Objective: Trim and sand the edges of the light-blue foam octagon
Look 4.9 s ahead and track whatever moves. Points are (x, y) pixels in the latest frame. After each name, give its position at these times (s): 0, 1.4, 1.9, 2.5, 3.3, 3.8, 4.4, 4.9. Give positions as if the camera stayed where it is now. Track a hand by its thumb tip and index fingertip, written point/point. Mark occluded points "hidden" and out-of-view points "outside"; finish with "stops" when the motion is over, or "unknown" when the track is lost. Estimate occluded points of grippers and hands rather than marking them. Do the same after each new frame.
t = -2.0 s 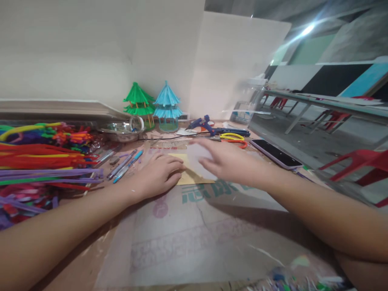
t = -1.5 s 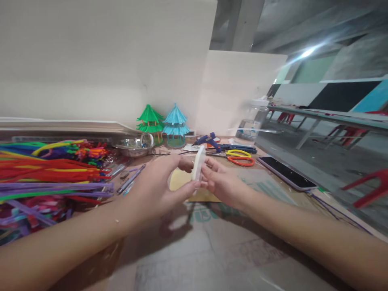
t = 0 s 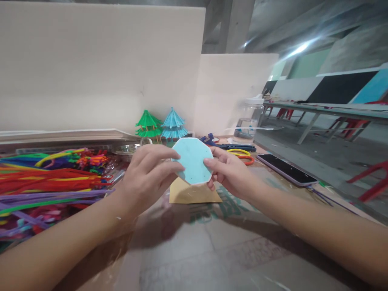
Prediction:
light-blue foam octagon: (192, 161) (195, 157) (197, 158) (206, 172) (207, 176) (207, 180) (206, 163) (207, 162)
left hand: (176, 165)/(180, 167) (179, 154)/(176, 165) (163, 151)/(163, 161) (192, 199)/(192, 184) (192, 199)/(194, 187) (192, 199)/(193, 186) (233, 238)/(233, 270) outside/(295, 277)
right hand: (203, 159)/(202, 156) (202, 164)/(199, 155) (206, 155)/(202, 157) (205, 166)/(198, 151) unknown

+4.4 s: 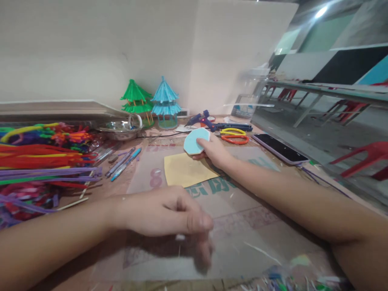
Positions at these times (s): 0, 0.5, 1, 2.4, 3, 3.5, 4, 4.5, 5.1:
light-blue foam octagon: (196, 141) (197, 140) (196, 137) (194, 152) (186, 151) (184, 151) (190, 143) (186, 141) (182, 146)
left hand: (215, 212)/(213, 238) outside/(269, 242) (203, 269)/(215, 271) (180, 174)/(178, 169) (180, 174)/(178, 170) (179, 174)/(179, 170) (177, 165)/(180, 164) (171, 154)/(172, 156) (165, 141)/(163, 154)
right hand: (196, 141)/(195, 134) (197, 139)/(195, 133) (195, 140)/(194, 132) (193, 153)/(184, 138) (187, 156)/(178, 137) (185, 158)/(177, 141) (192, 138)/(198, 150) (188, 148)/(183, 162) (186, 155)/(180, 170)

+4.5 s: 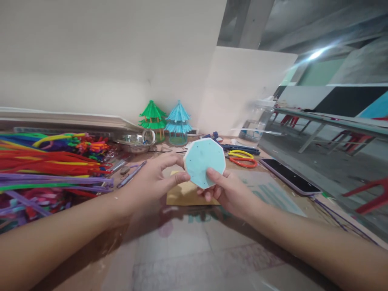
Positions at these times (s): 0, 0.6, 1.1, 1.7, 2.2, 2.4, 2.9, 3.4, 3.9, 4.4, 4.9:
light-blue foam octagon: (204, 162) (201, 167) (204, 169) (204, 165) (207, 167) (204, 171) (202, 168) (207, 168) (212, 165) (213, 173) (206, 170)
left hand: (190, 173)/(189, 175) (187, 161)/(181, 172) (185, 158)/(192, 179) (197, 172)/(192, 187) (189, 194)/(190, 183) (189, 194)/(190, 183) (189, 194)/(189, 184) (185, 193)/(191, 182) (186, 192)/(189, 183) (188, 192)/(191, 184) (201, 189)/(203, 181)
right hand: (208, 169)/(199, 182) (205, 176)/(196, 189) (210, 167)/(223, 194) (207, 163)/(205, 177) (207, 169)/(205, 155) (206, 173)/(201, 152) (205, 168)/(201, 150) (210, 164)/(204, 161) (216, 159)/(207, 155) (216, 158)/(204, 151) (209, 159)/(204, 147)

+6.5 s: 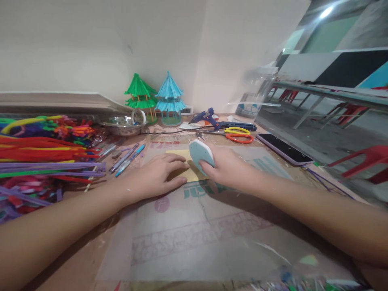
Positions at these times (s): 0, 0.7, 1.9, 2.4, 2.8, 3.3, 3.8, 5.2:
light-blue foam octagon: (202, 158) (190, 146) (201, 136) (192, 144) (192, 144) (199, 141) (200, 157) (199, 139)
left hand: (187, 178)/(189, 169) (186, 178)/(189, 169) (188, 180)/(189, 167) (181, 163)/(182, 160) (183, 163)/(180, 162) (183, 172)/(185, 158) (184, 174)/(184, 163) (184, 171)/(185, 163)
right hand: (199, 161)/(191, 148) (190, 150)/(184, 136) (198, 134)/(202, 140) (192, 143)/(193, 149) (190, 150)/(191, 148) (194, 150)/(199, 150) (200, 164)/(198, 164) (200, 131)/(203, 144)

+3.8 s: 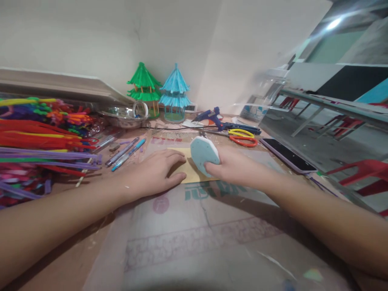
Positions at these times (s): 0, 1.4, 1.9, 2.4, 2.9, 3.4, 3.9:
light-blue foam octagon: (205, 157) (206, 138) (196, 145) (197, 142) (196, 148) (198, 138) (205, 137)
left hand: (186, 174)/(186, 162) (187, 171)/(187, 162) (190, 165)/(186, 154) (182, 155)/(184, 158) (179, 148)/(177, 159) (179, 149)/(178, 153) (185, 167)/(183, 167)
right hand: (204, 164)/(202, 165) (208, 129)/(209, 143) (203, 138)/(197, 150) (199, 143)/(196, 154) (199, 142)/(197, 153) (196, 145)/(196, 154) (198, 145)/(202, 150)

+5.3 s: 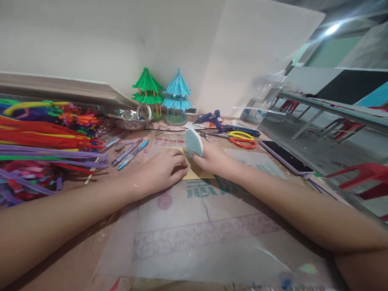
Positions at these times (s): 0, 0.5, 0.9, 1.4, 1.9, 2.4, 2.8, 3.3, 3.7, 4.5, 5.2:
light-blue foam octagon: (194, 145) (197, 140) (200, 139) (202, 157) (202, 155) (201, 134) (195, 139) (194, 137) (193, 143) (190, 142) (201, 139)
left hand: (188, 169)/(187, 171) (187, 169)/(185, 170) (186, 169)/(185, 170) (187, 169)/(186, 169) (186, 168)/(185, 169) (185, 165)/(184, 164) (184, 155)/(182, 155) (181, 153)/(183, 155) (182, 166)/(181, 159) (183, 166)/(178, 161) (180, 164)/(181, 159)
right hand: (195, 156)/(189, 151) (193, 146)/(196, 146) (199, 146)/(203, 146) (203, 168)/(202, 168) (201, 165)/(199, 166) (197, 142)/(201, 146) (195, 144)/(198, 148) (196, 140)/(197, 144) (195, 149)/(191, 137) (194, 153)/(190, 153) (203, 144)/(208, 152)

